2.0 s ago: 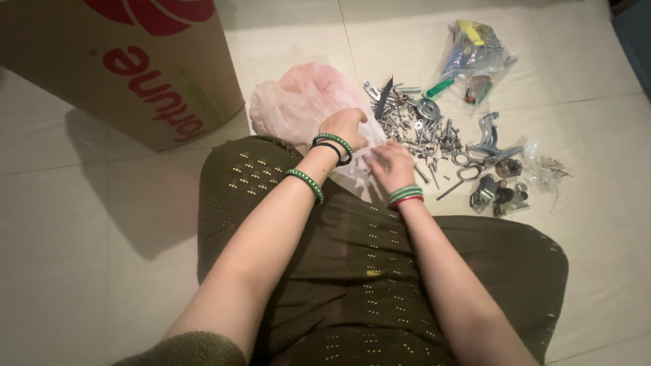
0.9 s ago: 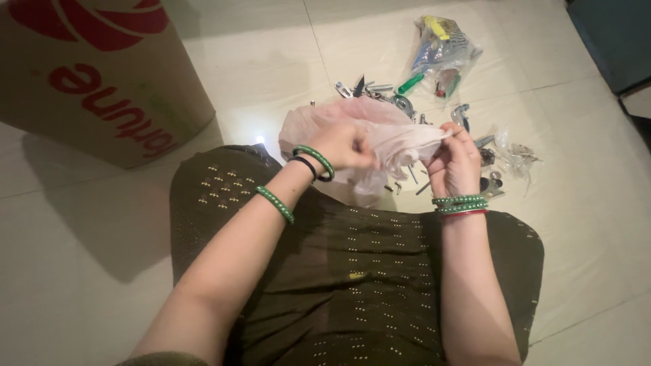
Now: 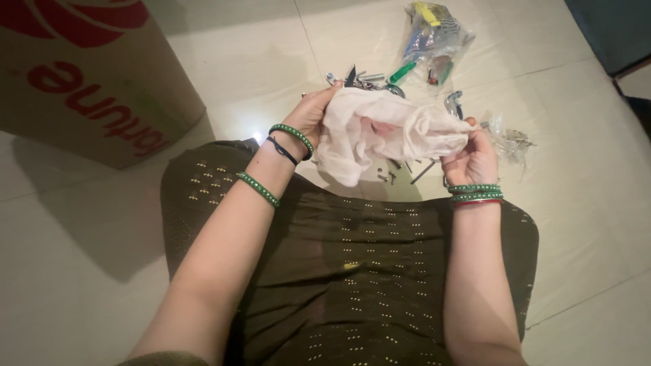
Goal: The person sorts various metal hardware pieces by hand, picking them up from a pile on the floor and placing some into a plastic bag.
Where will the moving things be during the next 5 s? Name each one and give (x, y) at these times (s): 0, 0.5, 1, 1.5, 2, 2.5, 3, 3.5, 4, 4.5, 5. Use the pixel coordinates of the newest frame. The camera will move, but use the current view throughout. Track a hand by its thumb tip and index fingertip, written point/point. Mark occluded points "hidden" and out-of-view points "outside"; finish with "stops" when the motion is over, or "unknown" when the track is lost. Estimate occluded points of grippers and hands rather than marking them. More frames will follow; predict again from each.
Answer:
pale pink plastic bag: (384, 132) (393, 148) (384, 131) (388, 135) (374, 141) (397, 139) (394, 135) (383, 133) (384, 152) (368, 150) (379, 163)
left hand: (340, 82)/(354, 93) (325, 116)/(326, 100) (317, 92)/(325, 80) (316, 99)/(307, 98) (356, 107)/(366, 111) (352, 109)/(360, 100) (318, 82)/(331, 91) (298, 81)/(308, 83) (344, 108)/(328, 120) (368, 107)/(372, 113) (386, 161)/(378, 130)
right hand: (468, 129)/(470, 123) (451, 138)/(470, 118) (465, 138)/(465, 130) (475, 149)/(476, 136) (404, 146)/(405, 119) (485, 159)/(479, 159) (489, 140)/(465, 120) (470, 137)/(456, 131) (465, 151)/(466, 135) (388, 155)/(387, 136) (396, 148)/(389, 144)

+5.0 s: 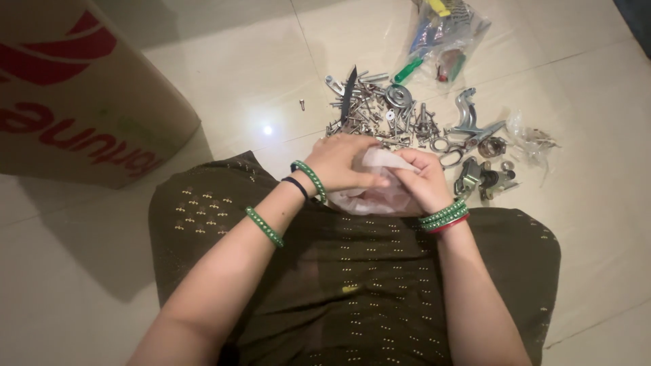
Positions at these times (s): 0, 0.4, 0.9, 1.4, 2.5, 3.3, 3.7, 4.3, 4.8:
pale pink plastic bag: (374, 183) (368, 167) (372, 174) (376, 175) (363, 179) (367, 158) (352, 161) (358, 144) (375, 140)
left hand: (381, 183)/(373, 147) (347, 115)/(352, 126) (326, 133)/(326, 113) (369, 143)/(363, 145) (380, 162)/(389, 146) (359, 128)/(345, 90) (358, 129)/(360, 127) (314, 91)/(326, 94) (298, 94)/(302, 104)
right hand: (392, 166)/(385, 161) (406, 162)/(406, 152) (426, 145)/(415, 142) (426, 146)/(422, 126) (391, 159)/(394, 141) (411, 155)/(408, 137) (381, 158)/(415, 133) (423, 147)/(416, 143) (469, 139)/(463, 137)

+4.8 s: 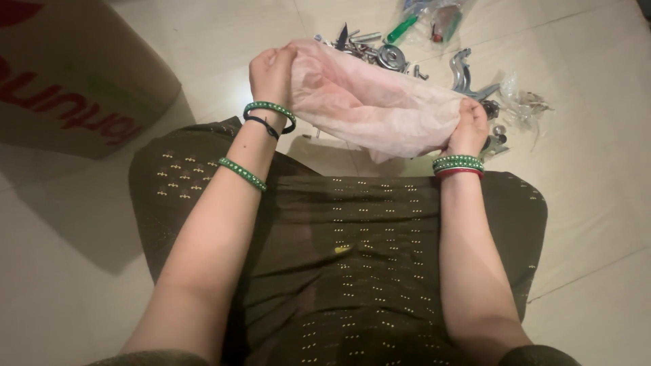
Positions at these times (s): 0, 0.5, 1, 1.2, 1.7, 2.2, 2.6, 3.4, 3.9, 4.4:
pale pink plastic bag: (371, 102) (354, 132) (344, 125) (345, 126) (347, 124) (348, 129) (368, 108) (363, 110) (364, 103) (377, 102)
left hand: (291, 47)/(295, 60) (336, 93)/(352, 82) (324, 124)/(325, 101) (330, 127)/(333, 113) (318, 128)/(333, 88) (313, 95)/(296, 70) (292, 77)/(285, 72) (306, 58)/(330, 36) (282, 55)/(277, 39) (288, 46)/(301, 41)
right hand: (468, 102)/(462, 101) (426, 109)/(425, 94) (378, 149)/(392, 114) (396, 125)/(397, 107) (359, 173)/(346, 145) (396, 133)/(414, 120) (466, 99)/(457, 93) (452, 103)/(453, 104) (439, 134)/(442, 100) (483, 105)/(469, 93)

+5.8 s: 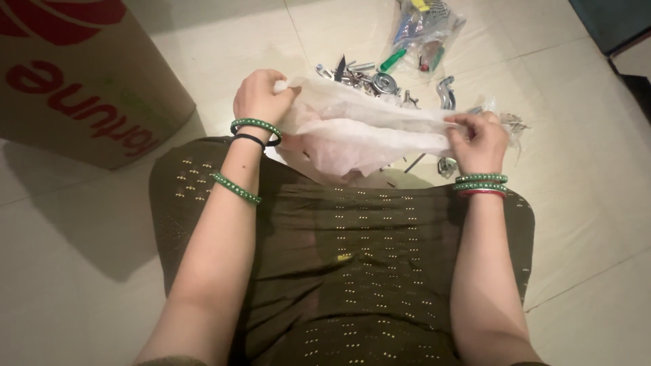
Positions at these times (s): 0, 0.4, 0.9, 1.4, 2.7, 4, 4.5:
pale pink plastic bag: (358, 130) (358, 120) (361, 122) (337, 109) (369, 122) (362, 130) (362, 128)
left hand: (298, 87)/(284, 82) (278, 64)/(291, 67) (271, 62)/(281, 65) (235, 44)/(267, 50) (305, 83)/(290, 76) (275, 76)/(290, 69) (308, 89)/(300, 92)
right hand: (450, 130)/(451, 116) (463, 118)/(457, 124) (440, 114)/(432, 105) (427, 143)/(429, 133) (470, 120)/(459, 110) (458, 124)/(444, 120) (437, 136)/(440, 134)

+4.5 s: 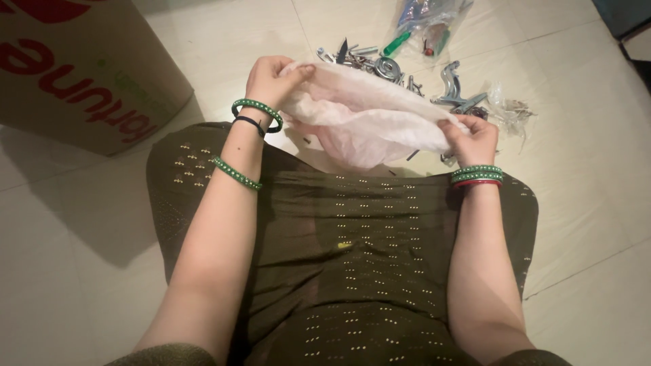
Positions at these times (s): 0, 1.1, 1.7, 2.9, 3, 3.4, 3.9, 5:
pale pink plastic bag: (366, 114) (368, 104) (372, 97) (367, 105) (367, 111) (368, 96) (369, 101) (371, 109)
left hand: (310, 72)/(302, 76) (281, 53)/(280, 44) (303, 57)/(282, 33) (299, 67)/(295, 58) (294, 66)/(287, 63) (276, 50)/(287, 49) (272, 40)/(296, 44) (283, 54)/(300, 59)
right hand: (443, 123)/(446, 121) (463, 119)/(456, 103) (461, 116)/(469, 81) (452, 115)/(458, 90) (449, 121)/(453, 100) (465, 112)/(462, 103) (476, 118)/(460, 104) (468, 105)/(457, 97)

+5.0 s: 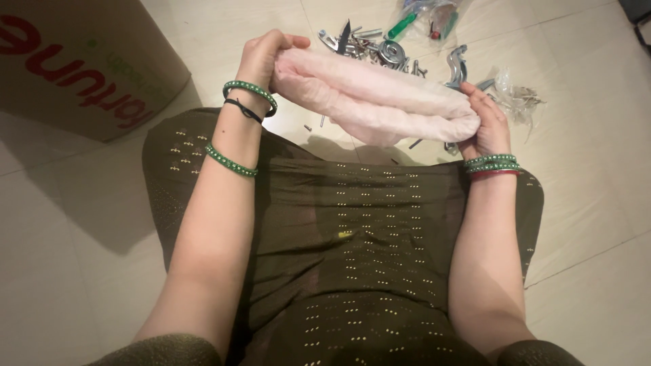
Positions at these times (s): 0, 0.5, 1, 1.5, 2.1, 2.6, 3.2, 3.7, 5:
pale pink plastic bag: (374, 98) (371, 100) (362, 102) (358, 102) (354, 121) (336, 122) (337, 121) (338, 123) (308, 72)
left hand: (284, 39)/(301, 44) (308, 75)/(297, 61) (295, 45)/(293, 48) (287, 53)/(284, 42) (320, 80)/(318, 67) (320, 128)/(324, 121) (320, 113)/(323, 99) (317, 140)/(311, 128) outside/(239, 2)
right hand: (475, 94)/(463, 86) (453, 108)/(449, 97) (448, 105)/(435, 109) (444, 104)/(438, 108) (407, 119)/(406, 116) (363, 148)/(364, 140) (368, 145)/(376, 143) (365, 142)/(367, 126) (374, 91)/(369, 84)

